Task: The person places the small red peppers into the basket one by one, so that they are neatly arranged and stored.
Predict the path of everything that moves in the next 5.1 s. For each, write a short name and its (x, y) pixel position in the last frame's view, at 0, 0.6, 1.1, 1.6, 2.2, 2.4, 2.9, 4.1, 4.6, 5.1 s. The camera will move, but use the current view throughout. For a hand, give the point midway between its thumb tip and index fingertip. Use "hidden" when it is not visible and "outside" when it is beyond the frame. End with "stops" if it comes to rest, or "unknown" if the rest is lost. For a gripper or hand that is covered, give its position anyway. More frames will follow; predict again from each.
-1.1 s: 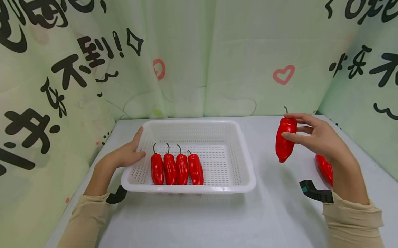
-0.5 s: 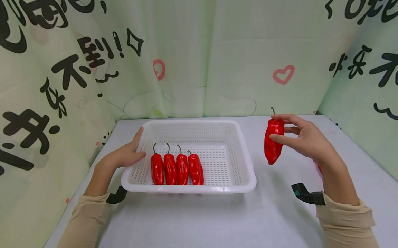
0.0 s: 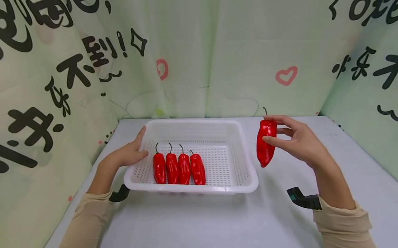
plump red pepper: (266, 143) (252, 139) (235, 135) (222, 131) (210, 135) (209, 138) (205, 147) (209, 169) stops
right hand: (269, 128) (255, 125) (237, 121) (225, 118) (211, 122) (209, 126) (205, 136) (211, 159) (209, 147) (211, 132)

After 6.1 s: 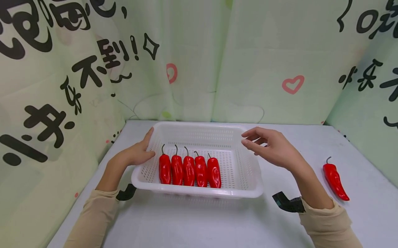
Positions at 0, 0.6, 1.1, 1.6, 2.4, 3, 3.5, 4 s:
right hand: (247, 141) (266, 143) (277, 143) (288, 139) (316, 136) (328, 146) (331, 157) (329, 163)

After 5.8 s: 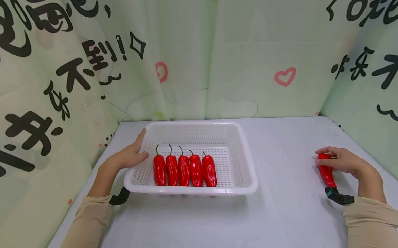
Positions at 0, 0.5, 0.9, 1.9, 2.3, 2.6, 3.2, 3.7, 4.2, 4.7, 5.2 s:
slender curved red pepper: hidden (322, 164) (318, 160) (302, 151) (295, 150) (291, 150) (280, 148) (272, 144) (260, 141) (248, 140) (233, 140)

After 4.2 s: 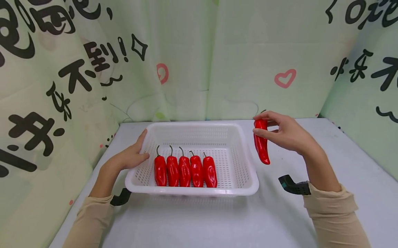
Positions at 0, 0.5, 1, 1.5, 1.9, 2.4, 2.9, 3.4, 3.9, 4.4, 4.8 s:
slender curved red pepper: (261, 142) (248, 141) (234, 141) (225, 142) (221, 144) (216, 149) (220, 160) (222, 173) stops
right hand: (258, 127) (245, 125) (231, 127) (223, 129) (219, 133) (214, 140) (217, 152) (219, 159) (216, 154) (213, 139) (221, 141)

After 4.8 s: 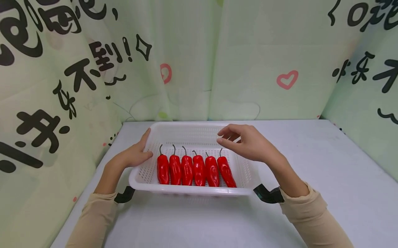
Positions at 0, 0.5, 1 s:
right hand: (224, 140) (232, 149) (238, 157)

